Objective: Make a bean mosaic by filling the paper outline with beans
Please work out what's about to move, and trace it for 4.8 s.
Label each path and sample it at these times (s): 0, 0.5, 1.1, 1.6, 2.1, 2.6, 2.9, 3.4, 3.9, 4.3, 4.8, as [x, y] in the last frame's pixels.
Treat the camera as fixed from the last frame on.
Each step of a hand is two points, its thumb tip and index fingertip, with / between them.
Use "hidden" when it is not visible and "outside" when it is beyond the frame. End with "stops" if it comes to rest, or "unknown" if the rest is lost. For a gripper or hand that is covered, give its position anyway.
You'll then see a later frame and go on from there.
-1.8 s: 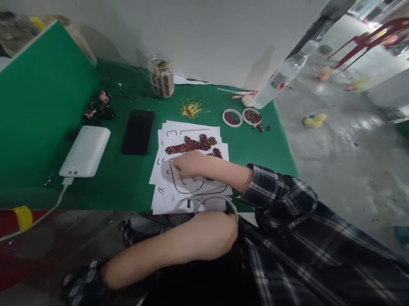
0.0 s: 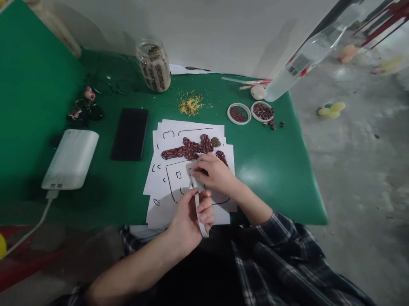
white double-sided tape roll: [201, 216] [201, 215] [202, 216] [201, 216] [202, 216] [202, 214] [202, 212] [202, 205] [199, 206] [236, 245] [189, 254]
left hand: [200, 190]/[206, 195] [200, 190]/[203, 193] [201, 191]/[204, 194] [201, 192]/[203, 194] [201, 193]/[202, 193] [200, 192]/[200, 193] [201, 188]/[205, 193] [222, 207]/[222, 216] [225, 221]/[220, 228] [255, 283]/[247, 290] [208, 286]/[209, 302]
right hand: [195, 172]/[193, 175] [193, 172]/[194, 175] [194, 173]/[195, 175] [195, 173]/[194, 171] [191, 175]/[192, 172] [192, 183]/[197, 181] [194, 181]/[196, 180] [196, 178]/[194, 178] [195, 179]/[192, 177] [193, 182]/[195, 177] [201, 222]/[196, 216]

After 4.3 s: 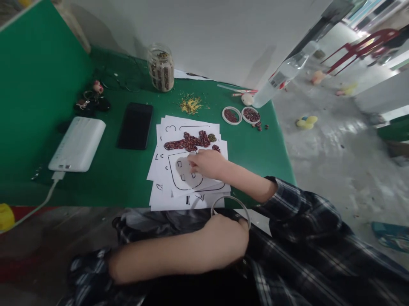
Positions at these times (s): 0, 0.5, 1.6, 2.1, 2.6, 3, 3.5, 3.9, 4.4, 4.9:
white double-sided tape roll: [231, 216] [193, 221] [188, 212] [188, 213] [186, 212] [189, 213] [189, 215] [189, 220] [191, 218] [189, 210]
left hand: [247, 245]/[241, 244] [210, 241]/[210, 256] [190, 197]/[198, 210] [190, 197]/[196, 210] [189, 198]/[194, 210] [190, 199]/[197, 210] [191, 199]/[197, 212] [191, 200]/[197, 211] [196, 196]/[200, 210] [203, 200]/[205, 212]
right hand: [192, 170]/[194, 166] [203, 195]/[198, 193] [186, 181]/[185, 183] [186, 181]/[185, 183] [186, 181]/[187, 184] [188, 179]/[191, 179] [185, 177]/[190, 180] [186, 183]/[187, 181] [186, 185]/[186, 186] [184, 182]/[181, 184]

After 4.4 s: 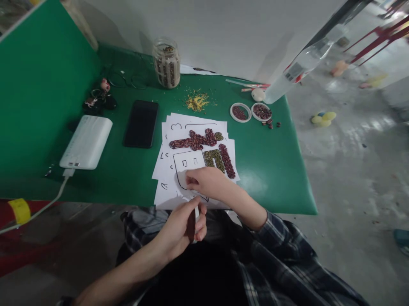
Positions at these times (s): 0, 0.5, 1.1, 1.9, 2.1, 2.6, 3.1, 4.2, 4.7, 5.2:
white double-sided tape roll: [196, 220] [193, 211] [198, 227] [198, 232] [194, 220] [193, 219] [193, 219] [200, 222] [199, 220] [187, 206]
left hand: [200, 197]/[205, 212] [208, 201]/[209, 214] [219, 240]/[217, 258] [204, 209]/[209, 231] [196, 195]/[205, 208] [194, 195]/[200, 203] [194, 195]/[199, 201] [206, 198]/[217, 211] [208, 202]/[210, 212] [206, 205]/[203, 214]

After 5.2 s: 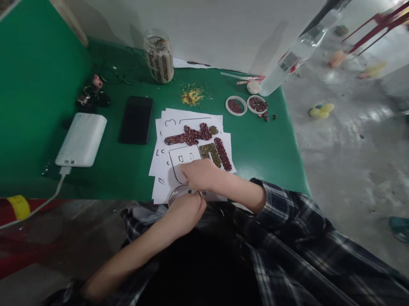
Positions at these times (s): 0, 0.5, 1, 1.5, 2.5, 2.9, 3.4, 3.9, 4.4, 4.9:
white double-sided tape roll: [184, 199] [221, 228] [193, 226] [145, 184] [165, 175] [167, 174] [169, 175] [163, 168] [169, 208] [152, 202]
left hand: [202, 197]/[200, 206] [227, 231]/[221, 233] [216, 238]/[210, 244] [176, 180]/[176, 179] [190, 180]/[184, 181] [190, 179]/[184, 181] [190, 180]/[187, 180] [188, 174]/[182, 177] [193, 196]/[193, 200] [183, 202]/[184, 199]
right hand: [193, 182]/[188, 180] [191, 180]/[188, 179] [185, 186]/[190, 181] [188, 206]/[192, 189] [199, 194]/[197, 197] [199, 197]/[197, 201] [201, 195]/[200, 198] [209, 200]/[210, 201] [204, 219]/[203, 221] [199, 212]/[195, 204]

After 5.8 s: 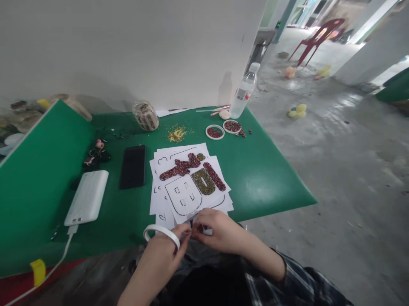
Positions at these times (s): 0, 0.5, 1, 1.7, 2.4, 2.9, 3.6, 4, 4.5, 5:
white double-sided tape roll: [162, 236] [158, 222] [169, 213] [170, 210] [174, 209] [182, 207] [181, 211] [168, 212] [184, 227] [184, 224]
left hand: [187, 235]/[193, 233] [181, 218]/[185, 208] [182, 213]/[185, 203] [183, 209]/[187, 201] [186, 210]/[190, 200] [188, 215]/[192, 205] [192, 221]/[200, 209] [179, 215]/[185, 216] [189, 229]/[195, 225] [196, 233]/[198, 234]
right hand: [194, 234]/[194, 235] [200, 204]/[200, 207] [196, 200]/[196, 204] [197, 201]/[196, 204] [197, 201]/[199, 204] [198, 201]/[198, 205] [205, 211]/[203, 212] [204, 210]/[201, 208] [190, 228]/[183, 216] [195, 226]/[197, 222]

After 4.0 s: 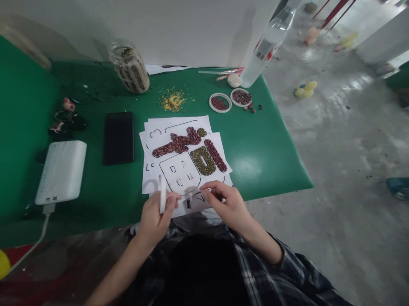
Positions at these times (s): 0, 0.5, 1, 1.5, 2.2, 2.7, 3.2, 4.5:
white double-sided tape roll: [162, 195] [182, 213] [182, 209] [183, 206] [189, 205] [213, 210] [210, 211] [215, 207]
left hand: [176, 198]/[182, 198] [187, 213]/[193, 208] [195, 218]/[197, 217] [198, 213]/[199, 213] [203, 208]/[202, 217] [203, 188]/[209, 195] [201, 189]/[206, 196] [207, 186]/[214, 194]
right hand: [204, 193]/[200, 191] [190, 216]/[182, 203] [195, 212]/[197, 208] [198, 207]/[199, 202] [205, 196]/[203, 199] [196, 176]/[196, 180] [192, 178]/[194, 178] [196, 182]/[195, 181]

